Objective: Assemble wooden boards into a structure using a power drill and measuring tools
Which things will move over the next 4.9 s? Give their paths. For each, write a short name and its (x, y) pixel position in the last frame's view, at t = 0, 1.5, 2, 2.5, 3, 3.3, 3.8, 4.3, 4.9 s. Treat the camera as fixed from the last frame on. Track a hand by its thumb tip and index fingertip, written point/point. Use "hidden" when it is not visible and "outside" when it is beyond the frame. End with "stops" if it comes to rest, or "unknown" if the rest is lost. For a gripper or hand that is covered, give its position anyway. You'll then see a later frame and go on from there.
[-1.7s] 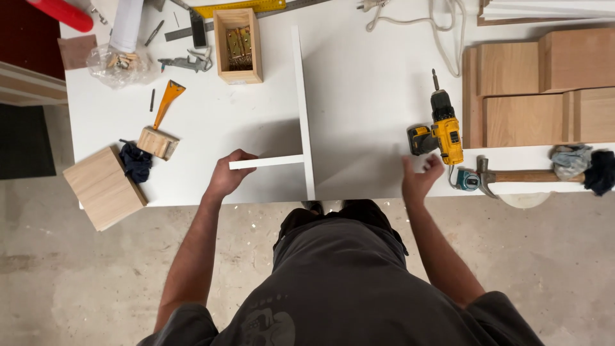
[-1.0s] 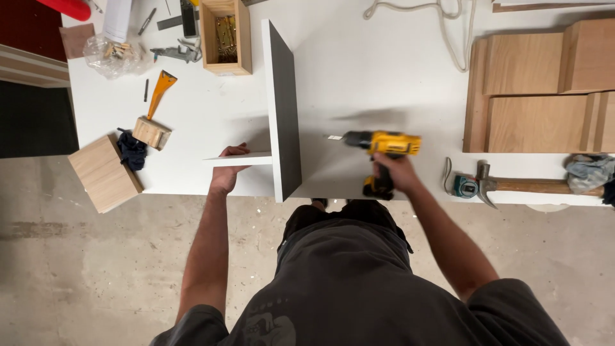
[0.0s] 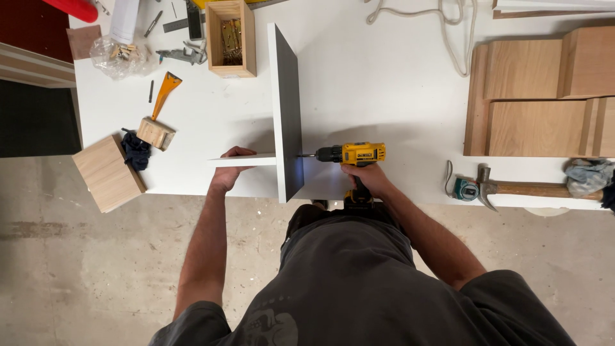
yellow cordless drill: (354, 159) (357, 158) (380, 155) (393, 146) stops
joined dark gray and white boards: (284, 121) (286, 121) (286, 121) (312, 121) (306, 125) (309, 122) stops
left hand: (257, 166)/(250, 155) (258, 165)/(250, 154) (256, 166)/(249, 155) (272, 163)/(267, 152) (272, 167)/(269, 145) (282, 163)/(277, 144) (282, 158)/(278, 149) (286, 157)/(276, 147) (288, 156)/(277, 147)
right hand: (341, 165)/(347, 174) (343, 166)/(350, 174) (361, 161)/(372, 173) (382, 166)/(404, 161) (333, 172)/(335, 159) (332, 169)/(332, 159) (336, 169)/(334, 159) (339, 169)/(340, 158) (342, 168)/(342, 158)

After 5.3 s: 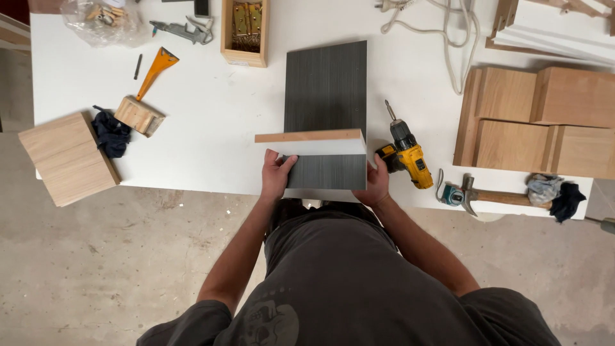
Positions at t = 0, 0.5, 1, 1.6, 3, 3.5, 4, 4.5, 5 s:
joined dark gray and white boards: (326, 120) (322, 125) (324, 130) (323, 131) (320, 136) (323, 136) (326, 132) stops
left hand: (297, 157)/(287, 145) (288, 156)/(281, 148) (291, 154)/(282, 145) (292, 157)/(282, 148) (292, 176)/(288, 163) (292, 180)/(283, 168) (296, 177)/(285, 165) (300, 166)/(286, 146) (296, 166)/(283, 151)
right hand: (374, 154)/(354, 151) (376, 149)/(357, 145) (390, 167)/(372, 163) (373, 160)/(357, 155) (352, 153)/(350, 167) (359, 160)/(354, 167) (360, 168)/(351, 176) (365, 174)/(354, 178) (359, 160)/(352, 168)

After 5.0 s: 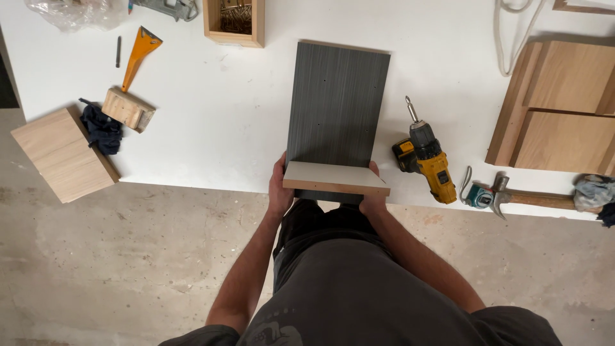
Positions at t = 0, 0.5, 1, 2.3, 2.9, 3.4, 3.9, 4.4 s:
joined dark gray and white boards: (335, 125) (335, 128) (339, 132) (302, 140) (297, 139) (298, 142) (297, 139) (295, 131)
left hand: (298, 169)/(284, 149) (306, 176)/(285, 151) (311, 182)/(298, 160) (254, 191)/(249, 178) (255, 190)/(248, 176) (256, 192)/(249, 177) (254, 191)/(248, 175) (248, 180)/(246, 170)
right hand: (373, 159)/(364, 164) (372, 167)/(364, 165) (362, 198)/(369, 174) (330, 160)/(333, 154) (316, 176)/(317, 167) (313, 168)/(312, 168) (313, 164)/(310, 177) (311, 171)/(310, 177)

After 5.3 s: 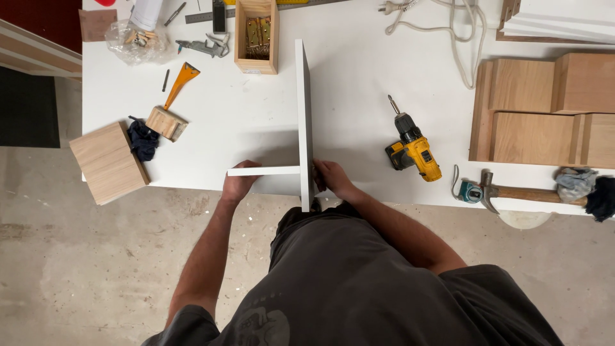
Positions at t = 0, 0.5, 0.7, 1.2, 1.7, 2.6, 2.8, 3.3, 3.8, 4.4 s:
yellow cordless drill: (414, 148) (414, 148) (414, 148) (393, 159) (376, 173) (370, 169) stops
right hand: (314, 157)/(315, 176) (331, 153)/(319, 173) (384, 172)/(401, 173) (374, 164)/(381, 172) (361, 181)/(369, 186) (358, 177)/(360, 183) stops

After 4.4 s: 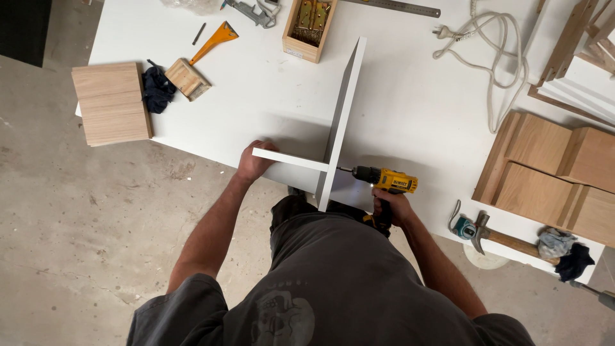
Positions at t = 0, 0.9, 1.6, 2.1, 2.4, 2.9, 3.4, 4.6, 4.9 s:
yellow cordless drill: (386, 184) (390, 186) (394, 188) (410, 186) (421, 176) stops
joined dark gray and white boards: (337, 132) (338, 134) (339, 134) (337, 134) (340, 135) (354, 138) (351, 133) (348, 129) (350, 127)
left hand: (280, 160)/(277, 154) (284, 167)/(281, 153) (290, 167)/(282, 154) (289, 168)/(280, 154) (289, 168)/(285, 155) (301, 171)/(297, 159) (305, 171)/(292, 151) (303, 185)/(301, 157) (304, 178)/(304, 156)
right hand: (373, 190)/(374, 195) (378, 186)/(377, 194) (379, 189)/(377, 199) (388, 187)/(391, 202) (403, 173)/(409, 179) (370, 167)/(355, 164) (357, 184)/(359, 175) (371, 198)/(373, 192) (384, 210)/(385, 203)

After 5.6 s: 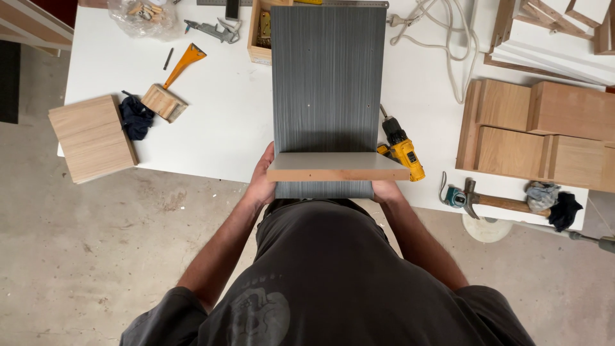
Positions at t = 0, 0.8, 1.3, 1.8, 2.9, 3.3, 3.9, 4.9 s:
left hand: (283, 154)/(286, 140) (281, 154)/(285, 144) (312, 172)/(311, 160) (331, 155)/(325, 161) (337, 186)/(322, 155) (341, 184)/(327, 156) stops
right hand: (378, 198)/(377, 191) (357, 167)/(355, 158) (344, 165)/(346, 146) (338, 160)/(342, 138) (337, 150)/(333, 148) (335, 143)/(335, 160) (336, 146)/(333, 158) (332, 149)/(330, 161)

